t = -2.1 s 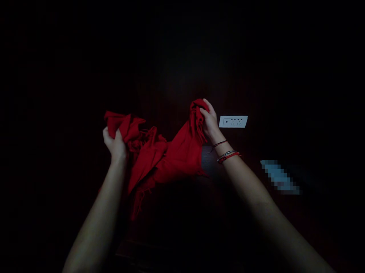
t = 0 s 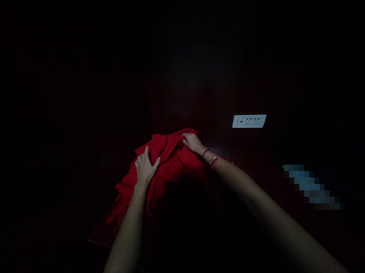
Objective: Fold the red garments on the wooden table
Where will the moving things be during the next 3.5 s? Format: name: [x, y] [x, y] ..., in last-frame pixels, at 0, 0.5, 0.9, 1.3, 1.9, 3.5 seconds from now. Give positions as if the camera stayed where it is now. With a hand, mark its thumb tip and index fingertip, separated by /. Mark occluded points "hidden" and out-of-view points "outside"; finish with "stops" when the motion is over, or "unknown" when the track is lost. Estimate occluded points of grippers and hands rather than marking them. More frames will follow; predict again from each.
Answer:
red fringed shawl: [165, 163] [165, 164] [163, 167] [171, 157] [177, 149] [213, 146]
left hand: [158, 158]/[146, 147] [153, 158]/[143, 149] [147, 156]/[136, 147] [158, 157]/[157, 152] [144, 114]/[144, 115] [179, 105]/[180, 106]
right hand: [184, 140]/[181, 138] [177, 152]/[176, 149] [165, 155]/[164, 155] [188, 102]/[186, 105] [243, 100]/[242, 101] [268, 104]/[270, 107]

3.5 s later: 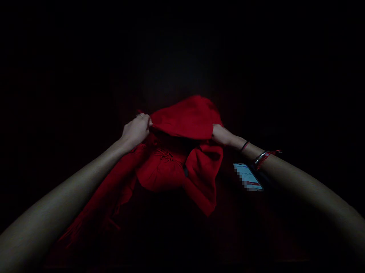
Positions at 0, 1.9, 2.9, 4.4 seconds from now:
red fringed shawl: [174, 152] [136, 172] [154, 170] [161, 182]
left hand: [144, 117]/[146, 118] [112, 129]/[113, 131] [147, 127]/[147, 129] [157, 152]/[155, 146]
right hand: [210, 119]/[212, 122] [159, 151]/[160, 148] [185, 108]/[186, 111] [207, 138]/[210, 137]

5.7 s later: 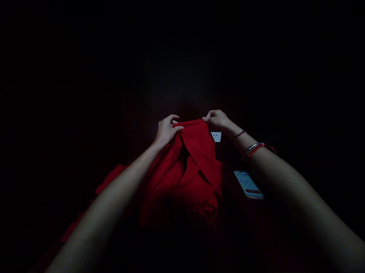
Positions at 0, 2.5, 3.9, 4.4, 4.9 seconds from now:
red fringed shawl: [180, 174] [175, 185] [162, 158] [150, 189] [146, 176]
left hand: [182, 127]/[181, 117] [174, 141]/[175, 136] unknown
right hand: [201, 118]/[205, 120] [191, 150]/[191, 147] [238, 55]/[240, 52] [175, 164]/[175, 164] [152, 149]/[154, 141]

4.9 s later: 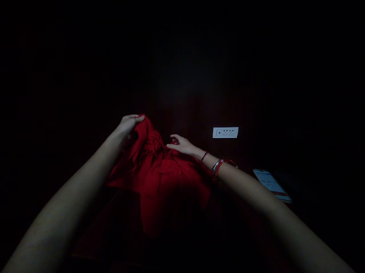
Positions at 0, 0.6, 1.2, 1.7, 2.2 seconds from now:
red fringed shawl: [163, 173] [180, 175] [185, 167] [188, 173] [184, 162]
left hand: [147, 120]/[145, 121] [174, 155]/[174, 149] [171, 115]/[169, 109] [184, 132]/[187, 130] [144, 126]/[145, 120]
right hand: [167, 145]/[169, 137] [205, 129]/[204, 131] [212, 118]/[212, 120] [207, 120]/[210, 123] [230, 116]/[232, 118]

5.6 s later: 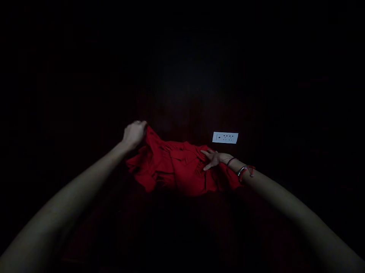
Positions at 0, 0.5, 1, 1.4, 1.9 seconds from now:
red fringed shawl: [174, 165] [172, 163] [163, 167] [162, 169] [159, 159]
left hand: [143, 128]/[143, 127] [141, 145]/[144, 139] [126, 138]/[130, 138] [153, 176]/[155, 176] [150, 94]/[152, 93]
right hand: [204, 173]/[201, 152] [214, 115]/[214, 111] [192, 169]/[189, 166] [186, 157]/[178, 153] [186, 155]/[182, 142]

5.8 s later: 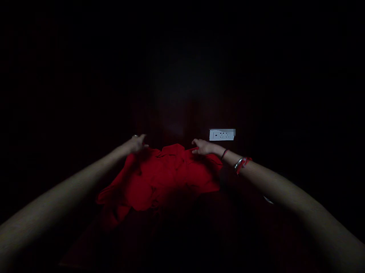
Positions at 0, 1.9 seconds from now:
red fringed shawl: [164, 176] [157, 176]
left hand: [149, 143]/[145, 136] [157, 174]/[157, 159]
right hand: [193, 153]/[191, 146] [184, 166]/[186, 157]

